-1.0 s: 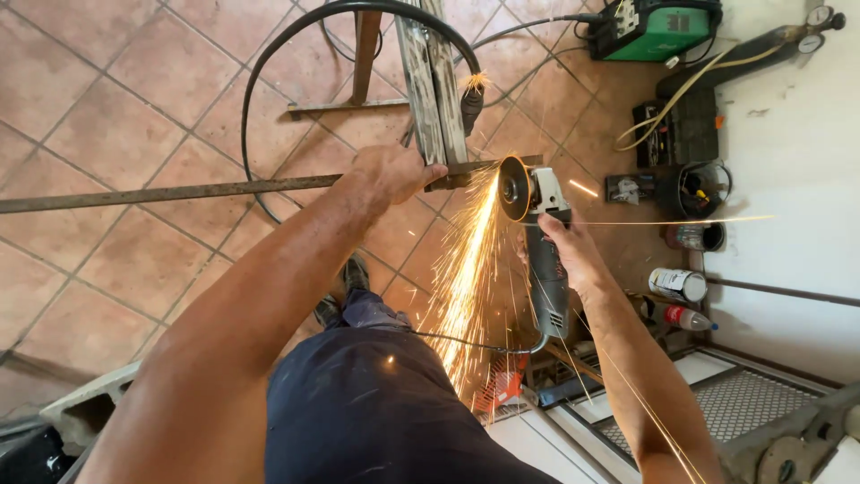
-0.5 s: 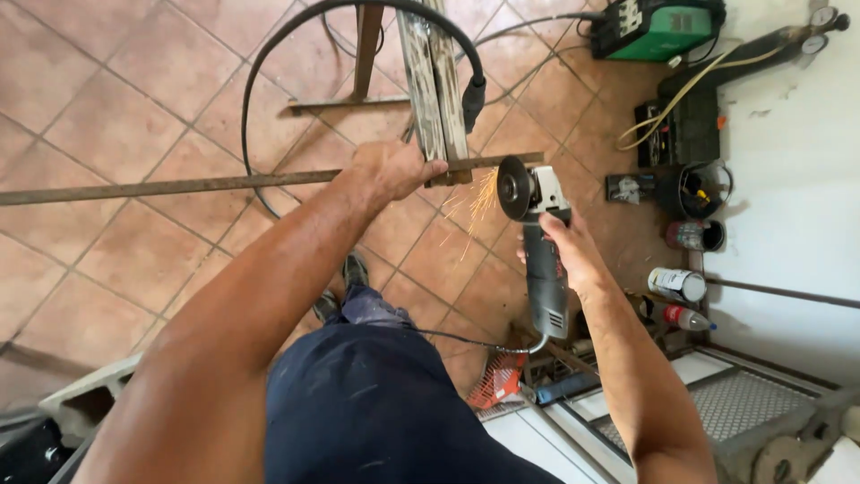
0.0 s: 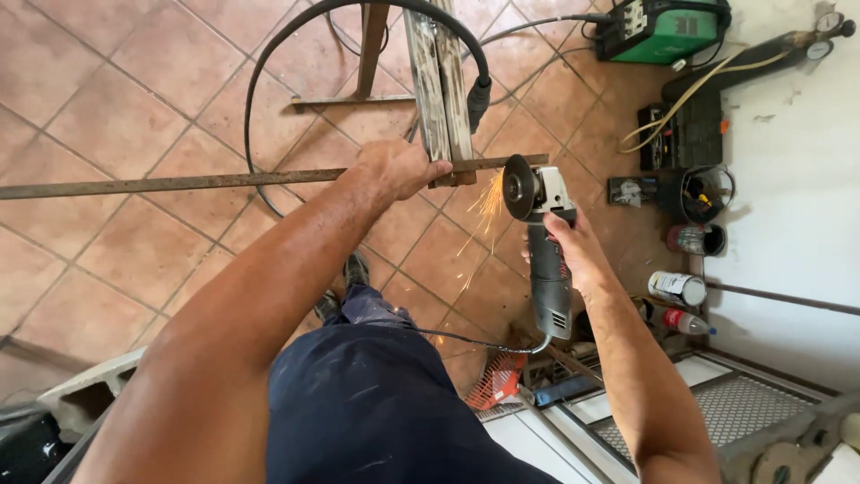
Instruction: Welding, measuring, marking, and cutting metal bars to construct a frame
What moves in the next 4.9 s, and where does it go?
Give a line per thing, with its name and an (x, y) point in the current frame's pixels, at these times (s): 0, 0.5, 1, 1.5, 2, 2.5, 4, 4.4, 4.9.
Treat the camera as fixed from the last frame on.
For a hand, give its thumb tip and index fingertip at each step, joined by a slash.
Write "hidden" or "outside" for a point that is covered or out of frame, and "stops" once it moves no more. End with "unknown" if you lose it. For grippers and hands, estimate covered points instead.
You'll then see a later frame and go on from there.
left hand: (452, 163)/(418, 148) (456, 158)/(416, 169) (455, 163)/(421, 173) (459, 163)/(418, 175) (456, 162)/(419, 162) (456, 161)/(418, 151) (454, 163)/(417, 145) (457, 163)/(421, 141) (452, 162)/(421, 155)

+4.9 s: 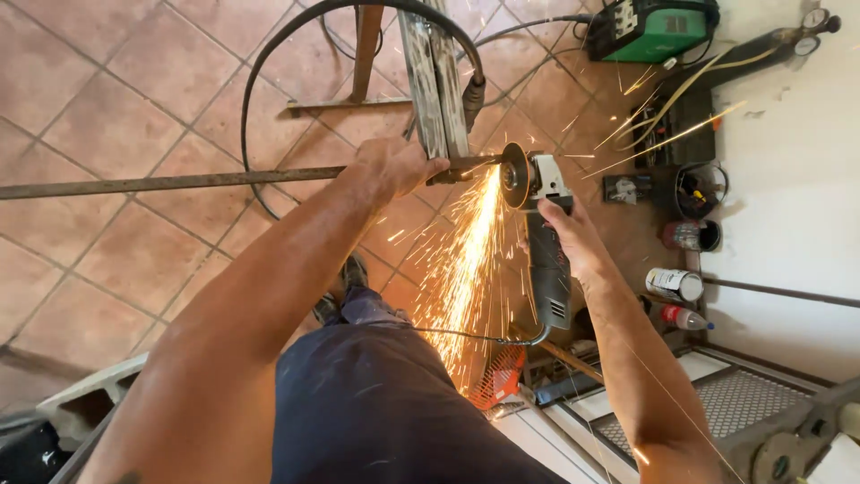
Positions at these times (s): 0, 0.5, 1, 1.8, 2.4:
corded angle grinder: (544, 230) (542, 232) (537, 235) (554, 284) (540, 236)
long rusty metal bar: (270, 176) (271, 176) (262, 176) (252, 155) (266, 162)
left hand: (449, 159)/(419, 154) (453, 165)/(419, 161) (453, 159)/(423, 152) (453, 157)/(413, 162) (431, 173)/(399, 163)
right hand: (522, 204)/(533, 189) (522, 205)/(535, 192) (512, 204)/(522, 201) (541, 249)/(548, 246) (521, 264)/(562, 210)

